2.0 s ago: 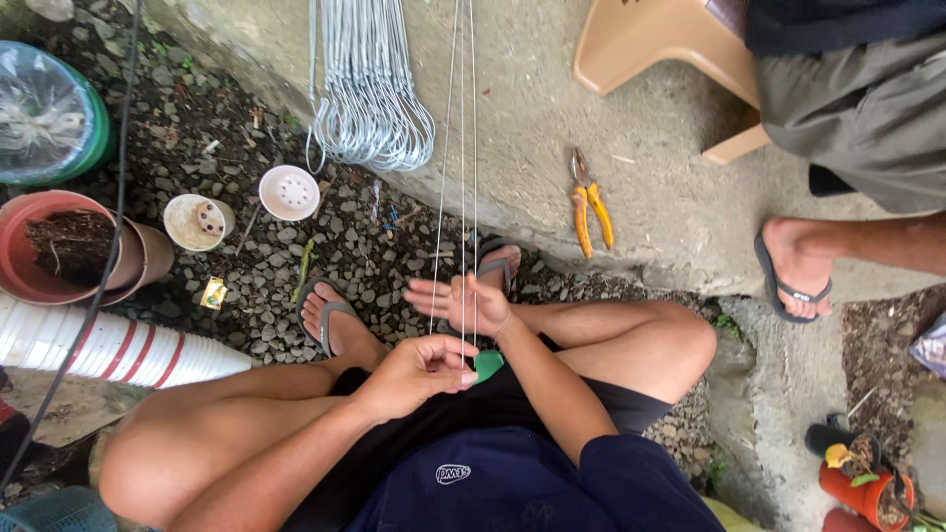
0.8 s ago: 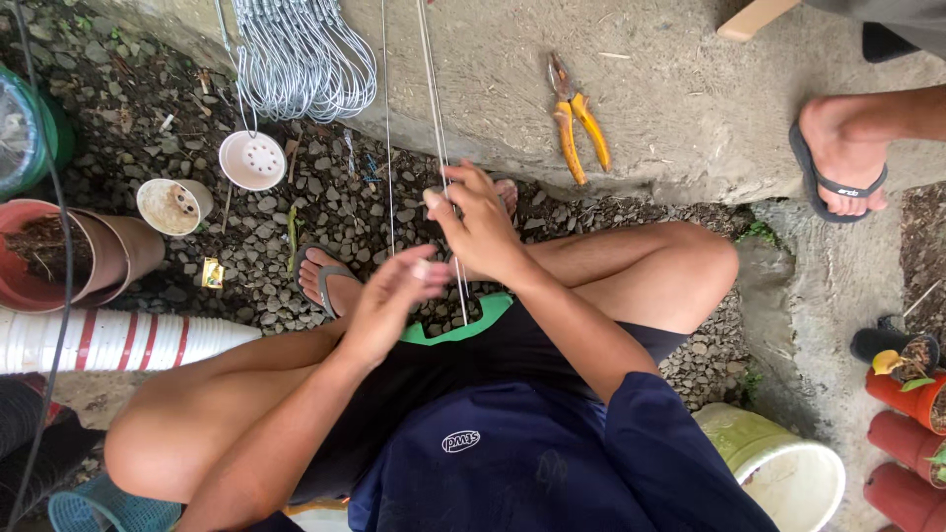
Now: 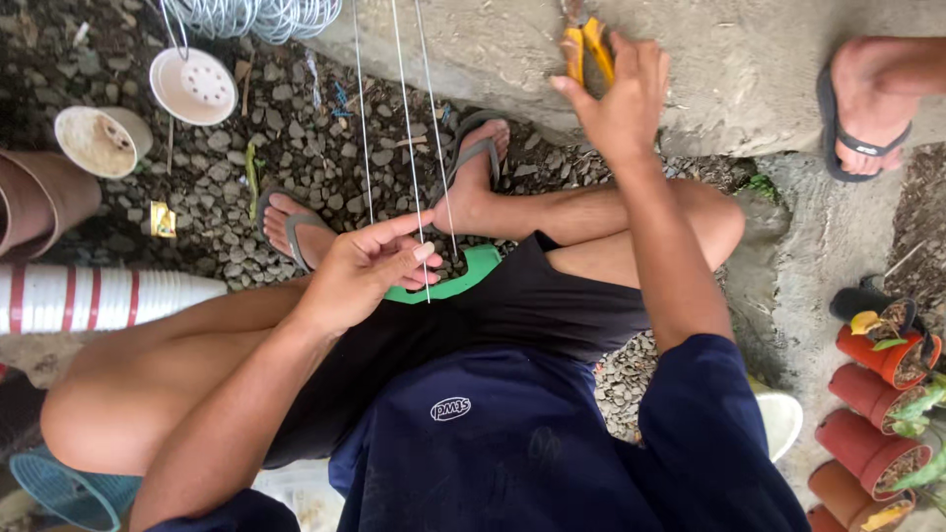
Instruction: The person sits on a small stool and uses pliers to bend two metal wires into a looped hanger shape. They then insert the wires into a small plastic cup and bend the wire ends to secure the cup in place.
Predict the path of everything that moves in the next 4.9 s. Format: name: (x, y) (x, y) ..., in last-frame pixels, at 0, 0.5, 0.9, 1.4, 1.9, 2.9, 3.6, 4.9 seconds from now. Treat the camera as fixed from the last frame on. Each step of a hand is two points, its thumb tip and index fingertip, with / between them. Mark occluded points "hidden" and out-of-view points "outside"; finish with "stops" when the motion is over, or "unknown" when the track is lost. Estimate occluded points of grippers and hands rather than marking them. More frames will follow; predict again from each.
yellow-handled pliers: (584, 38) (561, 156) (506, 286) (497, 295) (497, 296) (497, 297) (499, 296) (490, 278)
three-strand metal wire hanger: (411, 148) (420, 169) (417, 172) (418, 174) (417, 169) (417, 160) (421, 158) (415, 176)
left hand: (419, 251)/(431, 217) (424, 271)/(439, 240) (427, 277)/(437, 236) (427, 275)/(438, 236) (427, 272)/(437, 235) (427, 274)/(438, 236) (433, 271)/(443, 236) (425, 274)/(438, 247)
right hand: (561, 81)/(616, 33) (560, 190)/(569, 174) (528, 319)/(510, 295) (521, 328)/(503, 307) (520, 328)/(513, 305) (518, 329)/(518, 303) (516, 317)/(506, 287) (515, 300)/(517, 273)

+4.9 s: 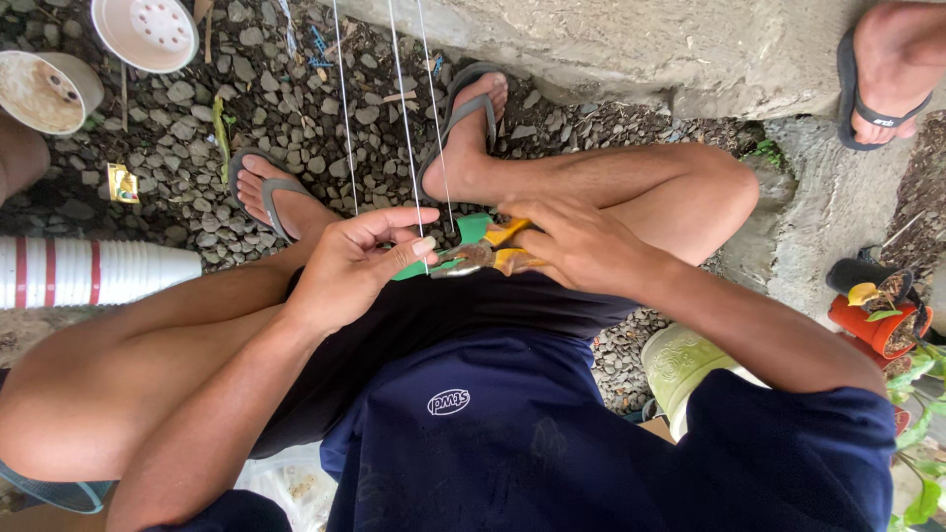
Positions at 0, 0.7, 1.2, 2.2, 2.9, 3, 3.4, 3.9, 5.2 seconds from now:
yellow-handled pliers: (492, 251) (496, 266) (497, 272) (495, 275) (497, 256) (510, 220) outside outside outside
three-strand metal wire hanger: (408, 136) (409, 140) (411, 141) (413, 142) (407, 125) (399, 108) (395, 54) outside (416, 16)
left hand: (420, 247)/(434, 217) (422, 258)/(432, 234) (423, 260)/(433, 236) (423, 265)/(433, 241) (417, 250)/(428, 226) (411, 246)/(423, 221) (420, 266)/(425, 219) (432, 263)/(437, 217) (398, 194)/(406, 167)
right hand: (519, 275)/(522, 246) (521, 281)/(522, 293) (522, 288)/(525, 303) (516, 297)/(537, 305) (524, 282)/(531, 273) (535, 248)/(544, 233) outside (429, 126)/(418, 110) (406, 73)/(409, 104)

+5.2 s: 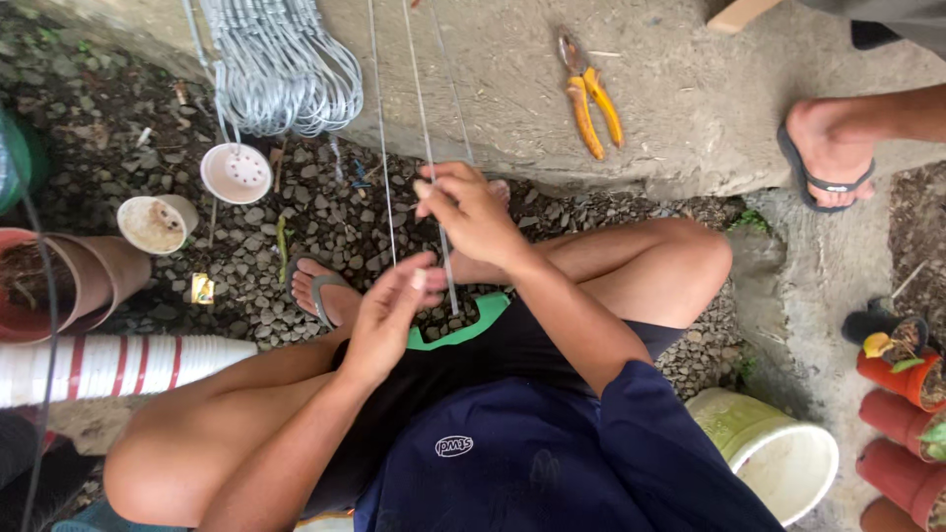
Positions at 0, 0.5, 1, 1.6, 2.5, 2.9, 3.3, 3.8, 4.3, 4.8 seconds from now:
yellow-handled pliers: (585, 92) (584, 90) (591, 117) (522, 301) (511, 303) (511, 303) (512, 309) (509, 307) (509, 293) (515, 302)
three-strand metal wire hanger: (429, 155) (424, 181) (426, 205) (438, 213) (437, 214) (436, 214) (437, 213) (441, 212) (435, 211) (433, 215)
left hand: (419, 281)/(425, 260) (434, 288)/(446, 267) (432, 294)/(447, 276) (447, 293)/(458, 284) (444, 297)/(456, 287) (444, 297)/(456, 288) (447, 295)/(457, 288) (451, 297)/(460, 294) (449, 299)/(457, 294) (443, 307)/(452, 296)
right hand: (422, 194)/(426, 213) (560, 117)/(611, 86) (593, 142)/(608, 134) (550, 331)/(533, 312) (541, 335)/(537, 316) (541, 336)/(538, 315) (538, 338)/(529, 310) (541, 312)/(530, 286) (545, 281)/(536, 258) (538, 327)/(531, 307)

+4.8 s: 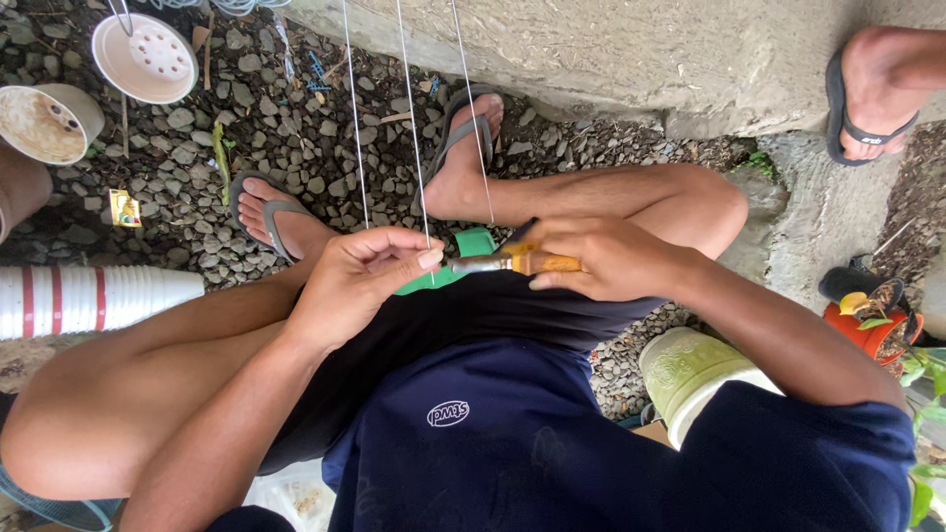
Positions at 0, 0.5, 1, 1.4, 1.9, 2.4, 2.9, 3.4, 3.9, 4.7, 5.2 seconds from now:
yellow-handled pliers: (514, 262) (503, 276) (502, 279) (499, 278) (499, 284) (497, 275) (506, 251) outside outside stops
three-strand metal wire hanger: (415, 142) (413, 138) (412, 143) (414, 146) (417, 148) (418, 147) (414, 110) (407, 17) outside outside outside
left hand: (426, 260)/(436, 246) (424, 262)/(432, 251) (422, 263)/(430, 252) (419, 266)/(429, 252) (422, 268)/(430, 258) (427, 268)/(435, 257) (425, 253)/(433, 242) (436, 258)/(440, 228) (424, 263)/(430, 230) (137, 73)/(101, 65) (138, 70)/(114, 69)
right hand: (536, 288)/(528, 262) (527, 287)/(513, 298) (531, 287)/(549, 302) (527, 286)/(533, 306) (533, 316)/(537, 305) (528, 307)/(520, 284) (532, 274)/(524, 258) outside (422, 227)/(408, 211) (441, 222)/(432, 216) (444, 224)/(437, 216)

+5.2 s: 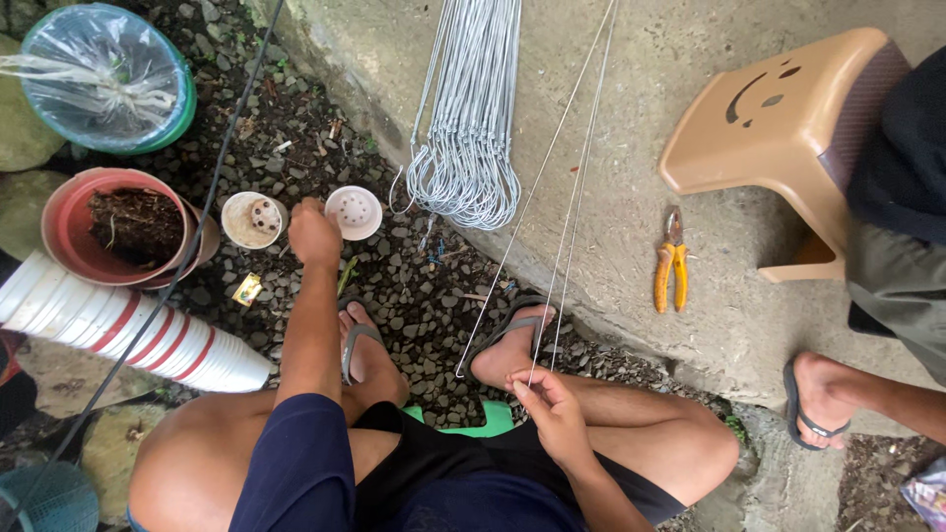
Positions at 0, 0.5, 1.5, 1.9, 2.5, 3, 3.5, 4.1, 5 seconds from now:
three-strand metal wire hanger: (576, 186) (578, 186) (580, 202) (576, 274) (561, 335) (563, 334) (547, 341) (542, 340) (538, 341)
small white plastic cup: (353, 213) (344, 216) (456, 317) (467, 383) (502, 431) (513, 418) (512, 429) (520, 426) (509, 424)
left hand: (334, 212)/(321, 207) (319, 208)/(315, 206) (407, 292)/(418, 278) (426, 356)/(440, 348) (463, 395)/(471, 398) (479, 433)/(481, 417) (488, 427)/(491, 421) (494, 428)/(498, 423) (497, 449)/(498, 432)
right hand: (520, 387)/(513, 379) (519, 388)/(513, 380) (527, 383)/(519, 367) (549, 391)/(540, 392) (541, 401)/(539, 402) (548, 397)/(541, 396) (529, 407)/(529, 402) (522, 411)/(523, 406) (517, 419)/(521, 422)

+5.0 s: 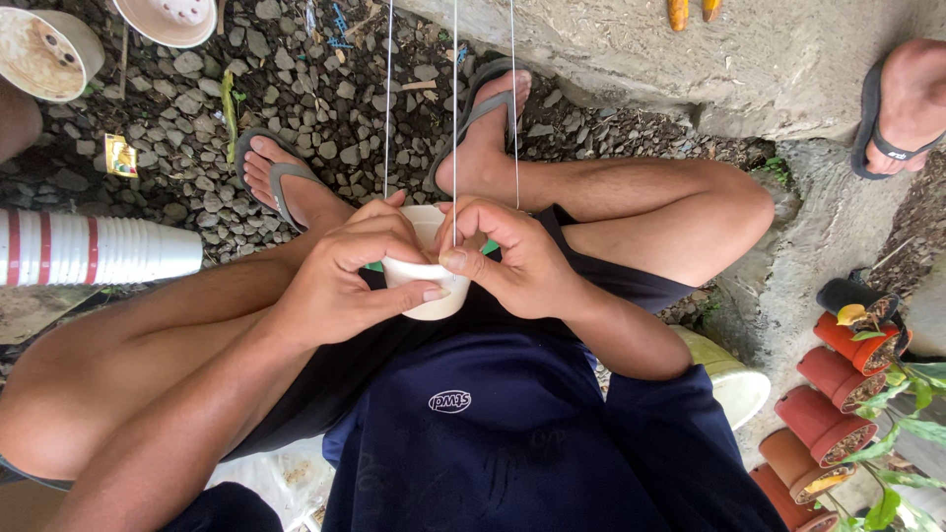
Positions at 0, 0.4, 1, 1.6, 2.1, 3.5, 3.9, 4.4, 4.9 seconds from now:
three-strand metal wire hanger: (454, 133) (456, 135) (459, 135) (465, 142) (460, 125) outside (462, 80) (468, 151) (464, 154)
small white plastic cup: (426, 269) (424, 270) (425, 268) (423, 280) (428, 291) (433, 283) (439, 293) (442, 289) (444, 299)
left hand: (430, 296)/(424, 277) (430, 296)/(421, 279) (439, 291)/(425, 279) (441, 302)/(430, 285) (441, 298)/(427, 289) (444, 281)/(431, 271) (441, 288)/(440, 281) (444, 294)/(440, 286) (451, 297)/(448, 291)
right hand: (444, 256)/(454, 256) (449, 264)/(455, 256) (458, 276)/(454, 263) (463, 286)/(447, 274) (462, 281)/(449, 270) (455, 274)/(449, 261) (464, 279)/(458, 266) (467, 285)/(461, 271) (464, 290)/(460, 275)

